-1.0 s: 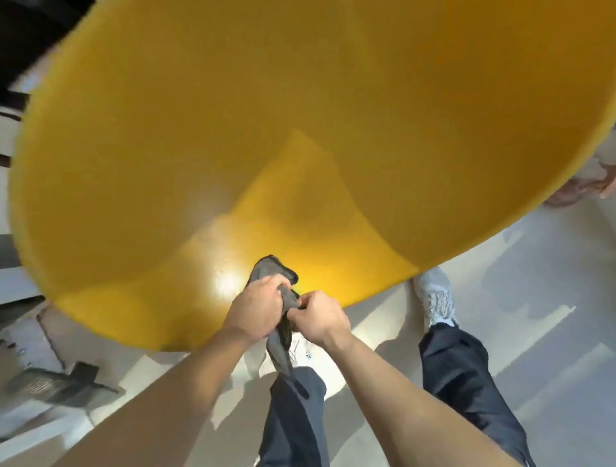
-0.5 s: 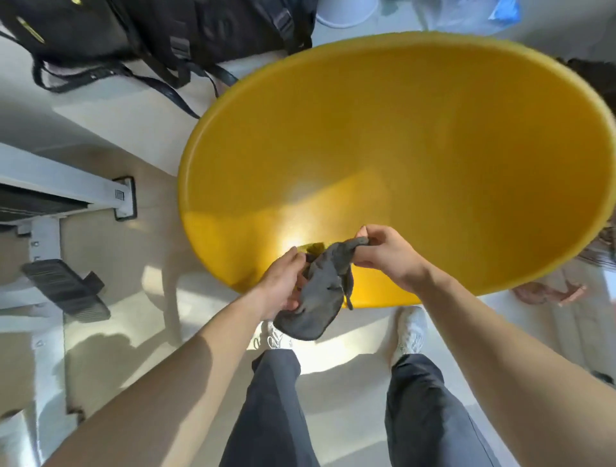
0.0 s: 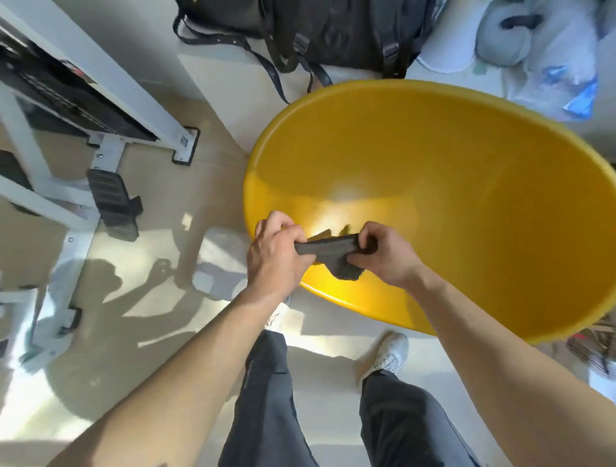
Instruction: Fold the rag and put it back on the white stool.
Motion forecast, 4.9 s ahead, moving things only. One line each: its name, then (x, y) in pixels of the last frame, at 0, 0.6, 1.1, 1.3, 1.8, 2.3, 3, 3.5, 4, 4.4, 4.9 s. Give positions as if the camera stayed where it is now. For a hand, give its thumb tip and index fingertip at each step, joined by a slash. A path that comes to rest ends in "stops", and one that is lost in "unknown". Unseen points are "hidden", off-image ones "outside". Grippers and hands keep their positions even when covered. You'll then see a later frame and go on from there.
gray and yellow-green rag: (336, 252) (104, 250) (140, 301) (143, 285) (148, 281) (168, 265) (198, 282) (189, 272) (210, 256) (206, 255) (193, 253)
left hand: (308, 250)/(302, 251) outside (103, 280)/(93, 293) (136, 295)/(136, 288) (149, 274)/(155, 260) (142, 261)/(142, 265) (157, 306)/(154, 306) (152, 270)/(147, 267) (197, 282)/(196, 276) (204, 279)/(199, 276) (187, 241)/(183, 250)
right hand: (349, 260)/(365, 249) (262, 287)/(271, 284) (159, 275)/(160, 285) (148, 264)/(149, 283) (138, 287)/(136, 279) (181, 255)/(184, 252) (244, 282)/(236, 280) (226, 269)/(219, 269) (231, 249)/(232, 251) (219, 273)/(216, 270) (200, 271)/(205, 272)

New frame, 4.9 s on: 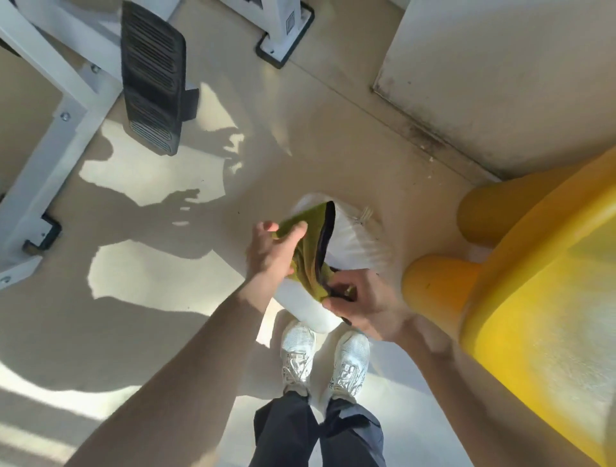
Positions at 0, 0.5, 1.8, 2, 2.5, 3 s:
gray and yellow-green rag: (313, 250) (316, 304) (317, 274) (326, 226) (325, 266) (330, 233)
left hand: (303, 221)/(281, 228) (321, 271)/(316, 257) (252, 237)/(252, 230) (237, 193)/(237, 177) (251, 294)/(258, 289) (290, 222)/(258, 211)
right hand: (326, 300)/(340, 307) (331, 304)/(322, 307) (383, 247)/(375, 251) (424, 221)/(409, 226) (370, 327)/(364, 331) (370, 247)/(397, 214)

